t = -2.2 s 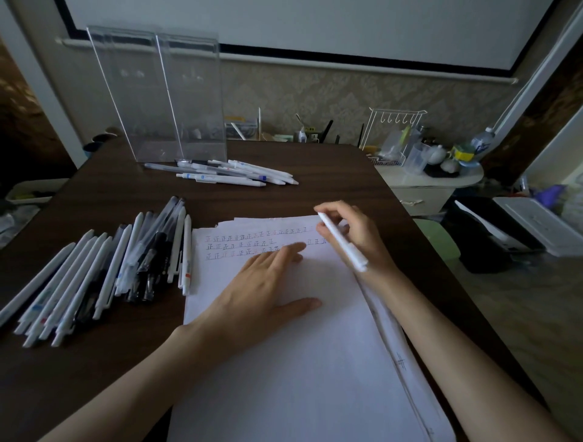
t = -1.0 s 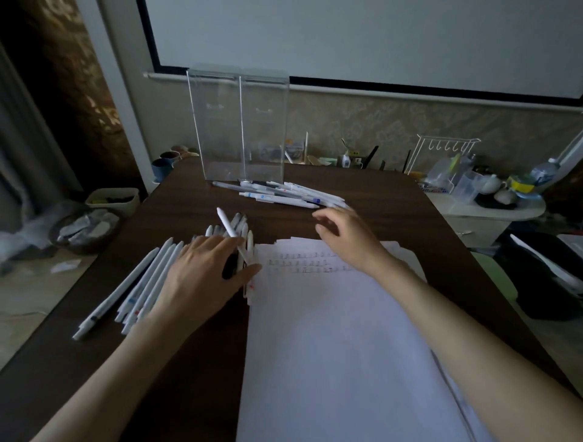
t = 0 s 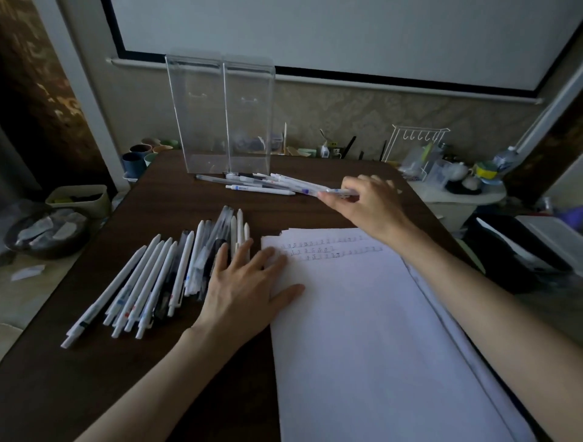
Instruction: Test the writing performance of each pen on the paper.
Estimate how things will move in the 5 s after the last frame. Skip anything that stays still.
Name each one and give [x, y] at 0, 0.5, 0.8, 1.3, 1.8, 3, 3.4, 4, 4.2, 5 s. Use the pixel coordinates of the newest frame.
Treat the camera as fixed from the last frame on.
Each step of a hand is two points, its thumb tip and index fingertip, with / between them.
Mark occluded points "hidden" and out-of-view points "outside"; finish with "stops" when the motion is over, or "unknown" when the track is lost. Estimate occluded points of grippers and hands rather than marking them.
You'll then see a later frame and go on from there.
white retractable pen with blue label: [357, 192] [348, 219] [330, 235] [325, 240] [327, 240] [272, 267] [266, 257] [228, 243] [228, 240] [228, 246]
white retractable pen: [261, 190] [261, 190] [261, 190] [261, 190] [261, 190] [261, 190] [261, 190] [261, 190] [261, 190] [268, 179]
left hand: [300, 282]/[280, 265] [297, 315]/[288, 287] [292, 314]/[288, 288] [291, 315]/[286, 291] [291, 315]/[286, 291] [287, 316]/[289, 277] [284, 305]/[281, 272] [246, 263]/[244, 235] [249, 270]/[246, 248] [279, 302]/[287, 274]
right hand: [319, 192]/[351, 206] [328, 201]/[313, 211] [284, 232]/[297, 254] [289, 245]/[305, 254] [291, 246]/[305, 254] [284, 251]/[270, 220] [282, 255]/[263, 215] [290, 252]/[265, 228] [285, 220]/[266, 204] [266, 185]/[268, 183]

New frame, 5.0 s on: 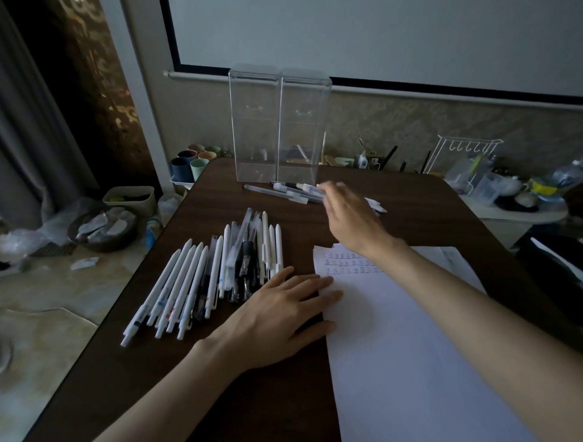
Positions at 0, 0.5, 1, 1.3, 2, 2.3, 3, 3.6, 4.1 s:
white retractable pen: [321, 192] [405, 269] [405, 230] [378, 253] [383, 250] [381, 251] [339, 274] outside hidden
left hand: [335, 321]/[339, 290] [356, 360]/[363, 331] [354, 357]/[361, 322] [355, 362]/[364, 322] [350, 348]/[354, 320] [347, 333]/[345, 319] [343, 332]/[345, 298] outside outside
right hand: [319, 198]/[319, 196] [364, 267]/[395, 282] [393, 209]/[372, 239] [346, 253]/[363, 265] [352, 254]/[364, 264] [351, 258]/[365, 266] [352, 267]/[327, 245] outside outside

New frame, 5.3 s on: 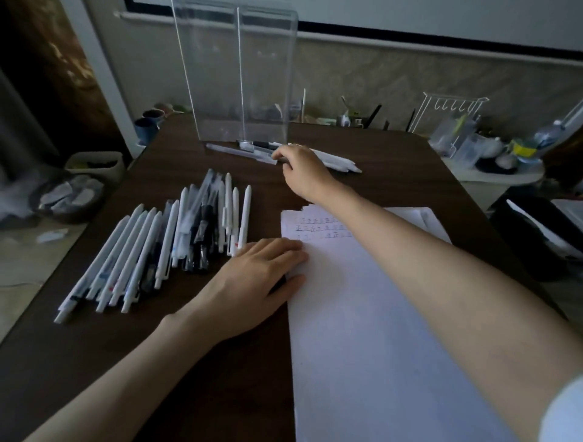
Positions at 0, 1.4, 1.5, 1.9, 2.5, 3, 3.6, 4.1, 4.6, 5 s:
translucent capped pen with black end: [242, 153] [344, 237] [346, 237] [390, 204] [349, 219] [352, 218] [352, 216] [350, 220] stops
left hand: [303, 277]/[307, 257] [304, 256]/[295, 256] [305, 257]/[300, 255] [317, 269]/[308, 240] [313, 280]/[308, 259] [312, 278]/[309, 259] [312, 278]/[308, 259] [313, 279]/[311, 257] [311, 279]/[307, 256] [274, 241]/[276, 235]
right hand: [287, 162]/[274, 158] [306, 253]/[302, 248] [308, 251]/[305, 247] [362, 199]/[351, 210] [309, 223]/[323, 233] [313, 227]/[328, 234] [313, 229]/[328, 234] [309, 223]/[323, 234] [312, 226]/[327, 235] [315, 197]/[308, 209]

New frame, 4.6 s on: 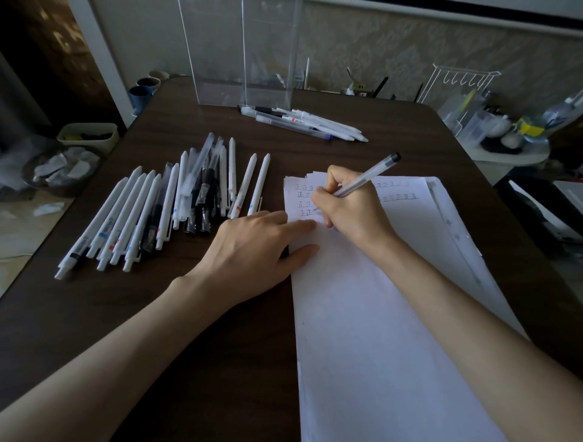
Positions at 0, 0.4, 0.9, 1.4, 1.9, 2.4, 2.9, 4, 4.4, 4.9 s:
translucent capped pen with black end: [359, 181] [363, 182] [362, 184] [353, 187] [271, 124] [221, 167] [225, 172] stops
translucent capped pen with blue end: [293, 128] [293, 128] [293, 128] [293, 128] [293, 128] [297, 133] [331, 191] [367, 172] [362, 178] [363, 175]
left hand: [316, 243]/[312, 222] [278, 205]/[281, 197] [298, 212]/[293, 199] [300, 216]/[294, 206] [253, 179]/[246, 185] [244, 192]/[215, 189] [301, 210]/[290, 212] [336, 258]/[318, 222] stops
right hand: [317, 192]/[332, 201] [322, 159]/[315, 172] [332, 158]/[329, 193] [319, 167]/[320, 198] [287, 125]/[285, 145] [314, 134]/[313, 133] [325, 187]/[329, 188] [327, 186]/[346, 195] stops

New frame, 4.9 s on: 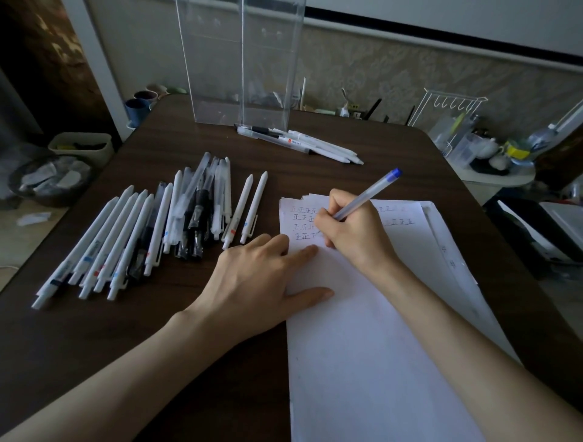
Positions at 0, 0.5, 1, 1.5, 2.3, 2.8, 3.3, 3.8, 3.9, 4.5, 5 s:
translucent capped pen with blue end: [359, 200] [359, 197] [379, 196] [372, 211] [350, 216] [245, 200] stops
white retractable pen with blue label: hidden hidden hidden hidden [327, 137] [327, 137] [324, 138] [393, 217] [409, 213] [403, 217] [388, 214]
left hand: [330, 285]/[312, 249] [313, 269]/[310, 239] [268, 254]/[291, 210] [288, 233]/[285, 224] [291, 238]/[280, 233] [237, 221]/[224, 218] [269, 241]/[259, 226] [320, 304]/[333, 268] [321, 305]/[333, 270] [322, 308]/[338, 267] [324, 305]/[335, 262]
right hand: [318, 209]/[337, 221] [321, 212]/[340, 221] [325, 188]/[338, 214] [331, 187]/[337, 215] [307, 195]/[330, 225] [316, 149]/[313, 150] [325, 149]/[327, 146] [331, 211]/[354, 229] [327, 207]/[357, 222] [326, 202]/[346, 215] [339, 214]/[354, 220]

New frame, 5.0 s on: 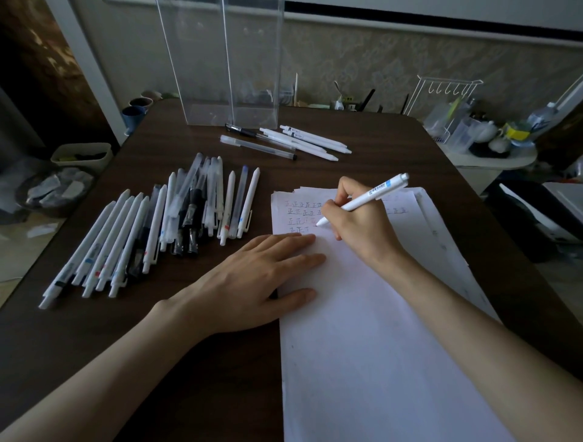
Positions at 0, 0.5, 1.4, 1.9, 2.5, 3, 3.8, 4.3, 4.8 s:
white retractable pen with blue label: [363, 199] [365, 199] [338, 216] [307, 241] [259, 216] [253, 213] [263, 213] stops
translucent capped pen with black end: [258, 148] [258, 148] [258, 148] [258, 148] [258, 148] [257, 145] [357, 241] [363, 243] [381, 196]
left hand: [314, 292]/[326, 251] [315, 293]/[326, 252] [315, 279]/[308, 218] [314, 295]/[318, 239] [287, 260]/[275, 215] [285, 250]/[267, 221] [305, 248]/[303, 241] [320, 252]/[302, 252] [333, 294]/[326, 247]
right hand: [329, 204]/[343, 209] [329, 205]/[341, 210] [309, 210]/[304, 195] [307, 219]/[292, 195] [307, 202]/[291, 186] [289, 153]/[292, 155] [313, 246]/[311, 236] [321, 244]/[311, 245] [334, 202]/[352, 211]

